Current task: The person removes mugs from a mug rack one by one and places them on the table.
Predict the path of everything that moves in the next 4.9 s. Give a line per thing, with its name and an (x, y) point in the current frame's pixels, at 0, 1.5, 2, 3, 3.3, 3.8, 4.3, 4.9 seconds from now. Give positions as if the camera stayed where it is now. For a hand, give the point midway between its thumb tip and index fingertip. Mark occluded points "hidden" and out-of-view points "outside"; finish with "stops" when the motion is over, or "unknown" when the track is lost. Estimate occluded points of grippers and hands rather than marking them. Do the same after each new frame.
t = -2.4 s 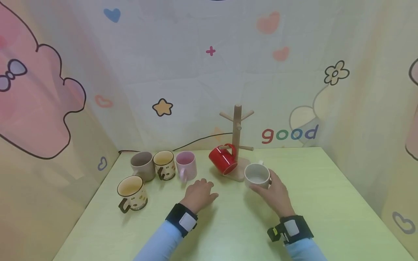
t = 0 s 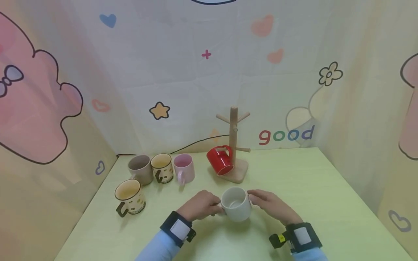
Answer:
white mug: (236, 204) (168, 188) (158, 192) (157, 196) (152, 191) stops
left hand: (225, 206) (168, 198) (158, 199) (157, 201) (161, 195) (183, 184) (204, 168) (220, 152)
right hand: (248, 190) (255, 199) stops

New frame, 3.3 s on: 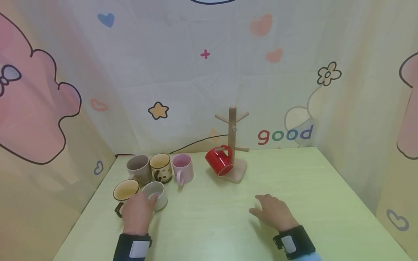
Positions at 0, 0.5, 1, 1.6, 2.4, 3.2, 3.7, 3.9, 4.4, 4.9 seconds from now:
red mug with white inside: (219, 161) (219, 161) (219, 161) (219, 161) (223, 163) (228, 166) (224, 166) stops
left hand: (159, 195) (181, 184) (203, 167) (219, 152) (222, 154) (225, 158) unknown

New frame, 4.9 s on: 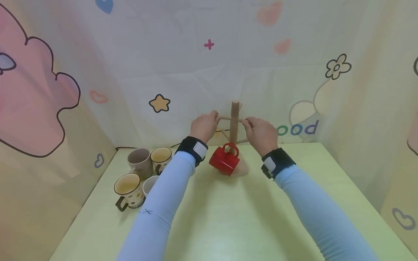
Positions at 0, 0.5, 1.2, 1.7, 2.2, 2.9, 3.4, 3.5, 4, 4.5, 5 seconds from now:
red mug with white inside: (224, 162) (228, 163) (229, 164) (233, 165) (233, 165) (236, 166) (239, 165) stops
left hand: (222, 120) (221, 121) (223, 124) (224, 126) (225, 127) (228, 129) (231, 130) (231, 130) (232, 131) (231, 132) (222, 143)
right hand: (244, 124) (245, 124) (247, 122) (249, 120) (249, 119) (249, 118) (249, 118) (249, 118) (249, 117) (251, 116) (251, 132)

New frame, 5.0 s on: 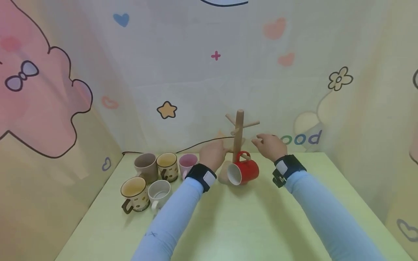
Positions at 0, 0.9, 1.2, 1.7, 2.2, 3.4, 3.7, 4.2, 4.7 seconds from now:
left hand: (227, 148) (225, 150) (226, 151) (227, 154) (226, 157) (223, 183) stops
right hand: (255, 138) (247, 159) (249, 159) (249, 157) (250, 155) (252, 170) (251, 169) (247, 169) (246, 170)

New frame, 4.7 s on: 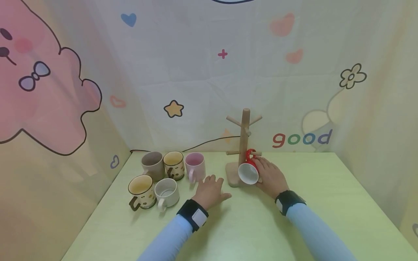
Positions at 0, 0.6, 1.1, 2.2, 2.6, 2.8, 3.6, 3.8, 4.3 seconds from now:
red mug with white inside: (249, 170) (249, 171) (257, 171) (254, 188) (249, 203) (247, 214) (251, 221) (251, 220) (246, 210)
left hand: (228, 184) (228, 185) (229, 185) (230, 181) (235, 184) (239, 193) (240, 208) (240, 209) (234, 206)
right hand: (253, 170) (254, 170) (260, 171) (253, 184) (248, 196) (248, 205) (252, 210) (252, 209) (254, 197)

